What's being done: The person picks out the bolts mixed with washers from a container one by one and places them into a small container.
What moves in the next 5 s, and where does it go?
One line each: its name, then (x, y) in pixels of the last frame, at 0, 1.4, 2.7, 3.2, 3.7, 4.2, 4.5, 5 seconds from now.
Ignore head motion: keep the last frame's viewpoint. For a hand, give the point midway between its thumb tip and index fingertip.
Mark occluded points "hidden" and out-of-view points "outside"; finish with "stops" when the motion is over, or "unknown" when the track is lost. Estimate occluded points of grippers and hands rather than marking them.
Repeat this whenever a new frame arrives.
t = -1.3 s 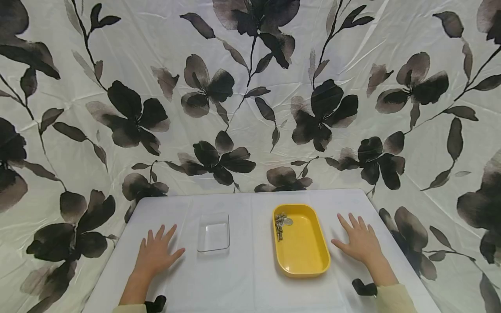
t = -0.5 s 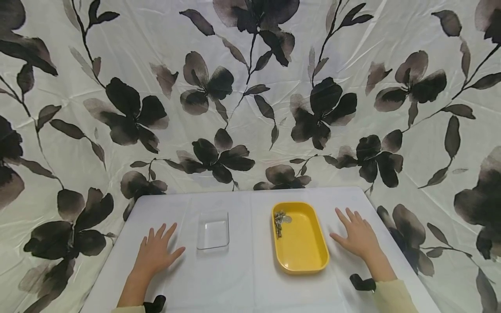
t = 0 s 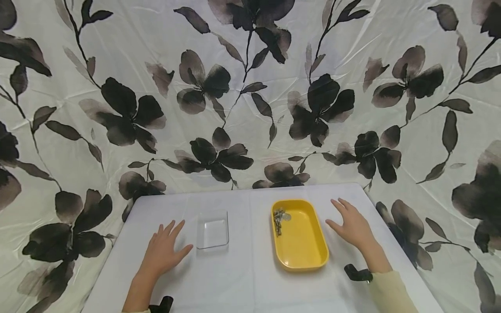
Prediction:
left hand: (182, 232) (233, 225) (249, 234) (258, 236) (265, 239) (269, 241) stops
right hand: (321, 211) (301, 208) (305, 219) (301, 215) (285, 211) (274, 210) (272, 213) (270, 215)

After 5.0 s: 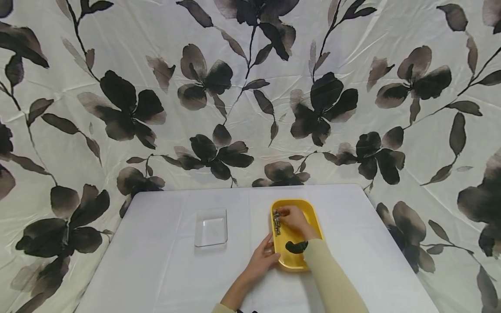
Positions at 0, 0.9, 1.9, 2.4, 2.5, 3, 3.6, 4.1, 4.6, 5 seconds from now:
small silver bolt: hidden (279, 217) (278, 202) (258, 197) (254, 196) (235, 198) (222, 205) (215, 213) (211, 216) (212, 218)
left hand: (268, 240) (268, 240) (230, 219) (195, 213) (191, 214) (188, 221) (192, 224) stops
right hand: (270, 214) (271, 217) (272, 202) (252, 197) (248, 197) (230, 198) (217, 206) (211, 213) (207, 216) (208, 218)

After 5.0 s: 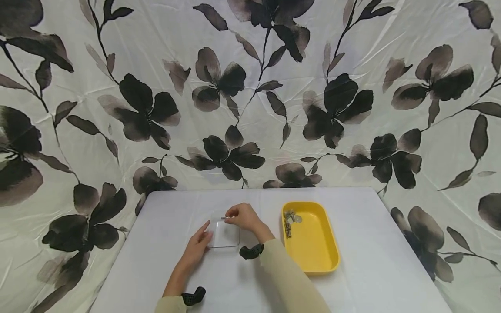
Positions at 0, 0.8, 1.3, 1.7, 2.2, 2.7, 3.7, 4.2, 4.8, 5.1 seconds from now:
left hand: (205, 225) (206, 226) (204, 223) (210, 217) (230, 211) (254, 215) (280, 236) stops
right hand: (219, 218) (224, 215) (243, 206) (262, 200) (281, 200) (287, 210) (284, 218) (288, 217) stops

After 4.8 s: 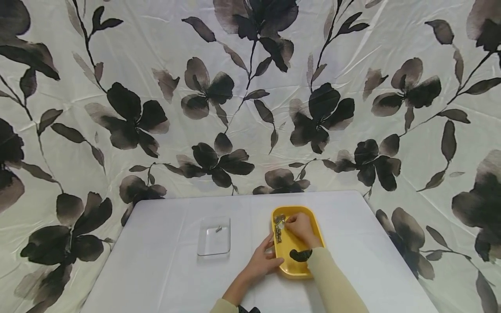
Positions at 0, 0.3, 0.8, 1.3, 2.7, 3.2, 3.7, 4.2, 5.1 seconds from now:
small silver bolt: (285, 223) (285, 219) (279, 209) (266, 204) (219, 212) (215, 217) (215, 220) (212, 224) (217, 242)
left hand: (270, 243) (271, 243) (268, 242) (244, 228) (188, 230) (191, 232) stops
right hand: (278, 223) (279, 220) (273, 209) (259, 205) (215, 212) (211, 217) (211, 221) (208, 223) (216, 222)

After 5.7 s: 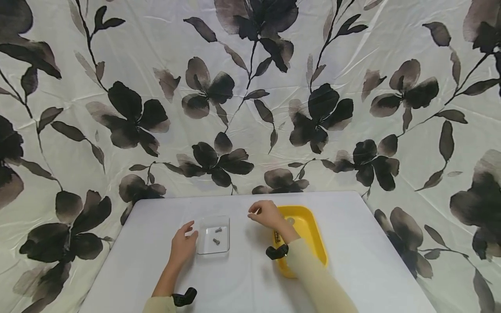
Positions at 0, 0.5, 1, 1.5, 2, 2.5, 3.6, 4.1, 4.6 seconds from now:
small silver bolt: hidden hidden hidden hidden hidden (282, 231) (283, 221) (277, 216) (256, 209)
left hand: (189, 224) (203, 216) (232, 220) (256, 230) (270, 241) (270, 242) (271, 242) (261, 233) (229, 217)
right hand: (242, 213) (266, 213) (274, 222) (273, 228) (272, 234) (275, 233) (276, 222) (271, 216) (250, 211)

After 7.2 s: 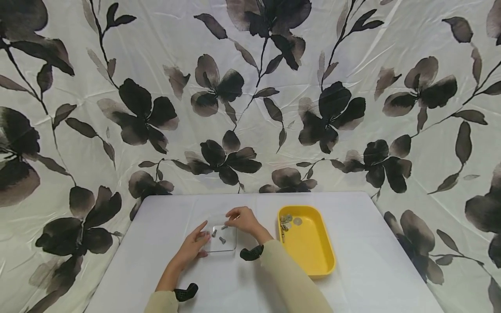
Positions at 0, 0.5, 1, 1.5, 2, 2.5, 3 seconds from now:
left hand: (203, 227) (203, 227) (203, 225) (198, 219) (215, 213) (242, 217) (260, 230)
right hand: (220, 219) (222, 218) (236, 209) (259, 206) (274, 210) (282, 214) (280, 222)

